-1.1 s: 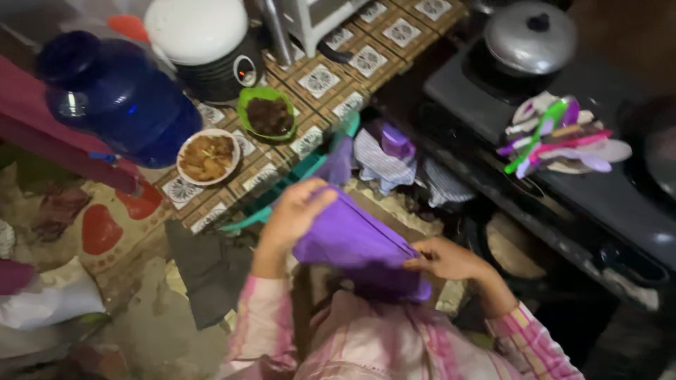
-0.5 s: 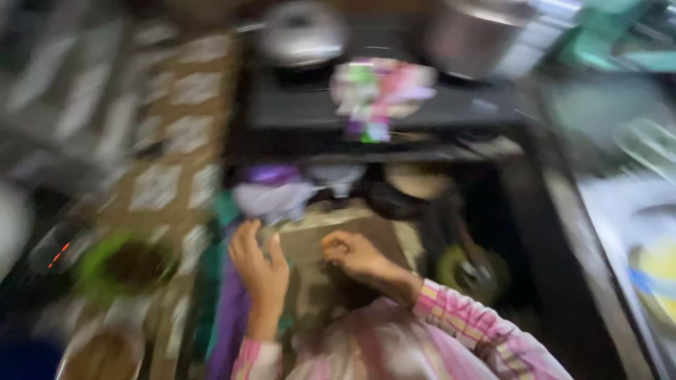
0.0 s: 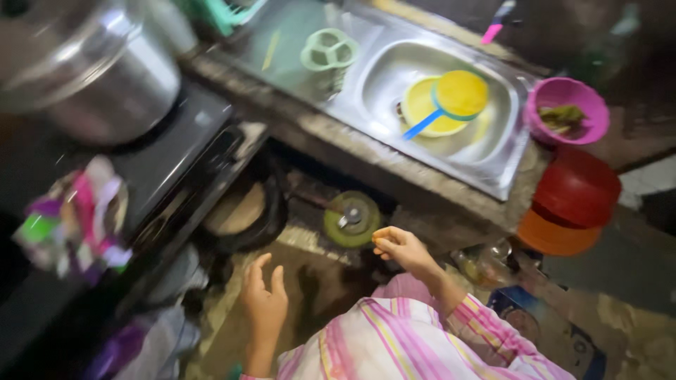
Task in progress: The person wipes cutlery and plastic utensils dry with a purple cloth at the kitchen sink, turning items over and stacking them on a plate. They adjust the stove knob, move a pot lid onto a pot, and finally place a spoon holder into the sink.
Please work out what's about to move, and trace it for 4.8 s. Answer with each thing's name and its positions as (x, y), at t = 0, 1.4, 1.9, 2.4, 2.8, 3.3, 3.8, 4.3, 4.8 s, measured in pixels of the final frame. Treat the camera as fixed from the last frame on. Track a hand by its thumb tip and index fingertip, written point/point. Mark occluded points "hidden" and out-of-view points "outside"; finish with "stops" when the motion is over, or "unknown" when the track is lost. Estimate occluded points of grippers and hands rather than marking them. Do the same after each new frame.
green three-compartment spoon holder: (328, 53) (328, 53) (316, 56) (357, 56) (418, 89) (467, 92) (466, 87) (450, 100) (439, 92)
yellow plastic bowl: (434, 108) (430, 115) (403, 97) (347, 60) (346, 54) stops
yellow strainer with blue handle: (459, 96) (455, 95) (425, 72) (368, 43) (363, 27) stops
left hand: (279, 269)/(268, 256) (333, 113)/(305, 117) (308, 99)/(298, 93) (346, 102)/(340, 99) (405, 114)/(398, 98) (456, 105)/(446, 96) (456, 102)/(442, 87) (434, 119)/(430, 112) (430, 113)/(419, 104)
right hand: (378, 241)/(373, 237) (436, 150)/(435, 149) (425, 136)/(421, 135) (377, 102)/(375, 100) (482, 52)/(481, 43) (488, 44)/(491, 54) (479, 50)/(482, 59) (485, 65)/(489, 71) (490, 56)/(493, 63)

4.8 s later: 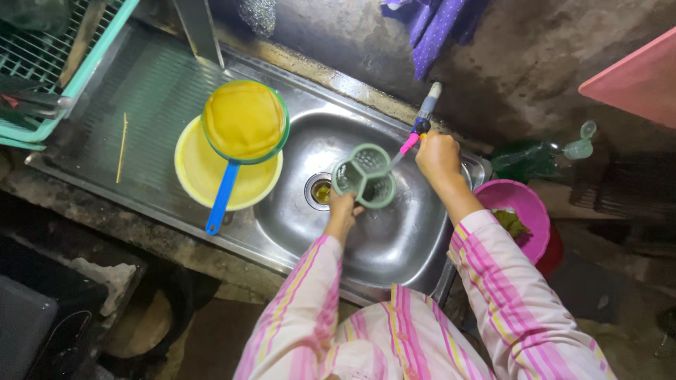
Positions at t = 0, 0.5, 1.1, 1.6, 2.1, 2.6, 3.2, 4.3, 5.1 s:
green three-compartment spoon holder: (363, 176) (375, 168) (359, 199) (365, 208) (399, 183) (421, 194) (413, 173) (405, 204) (413, 203)
olive green scouring pad: (510, 223) (495, 224) (478, 225) (474, 215) (392, 225) hidden hidden hidden hidden
left hand: (357, 191)/(345, 173) (367, 181)/(357, 164) (353, 209)/(345, 204) (357, 219)/(356, 213) (380, 222)/(376, 221) (383, 187)/(406, 179) (377, 160)/(399, 151) (385, 192)/(399, 186) (364, 185)/(401, 180)
right hand: (422, 133)/(426, 138) (423, 129)/(426, 128) (472, 221)/(486, 201) (488, 222)/(493, 208) (385, 224)/(384, 214) (389, 225)/(386, 195) (403, 233)/(387, 205) (420, 209)/(417, 203) (429, 197)/(423, 197)

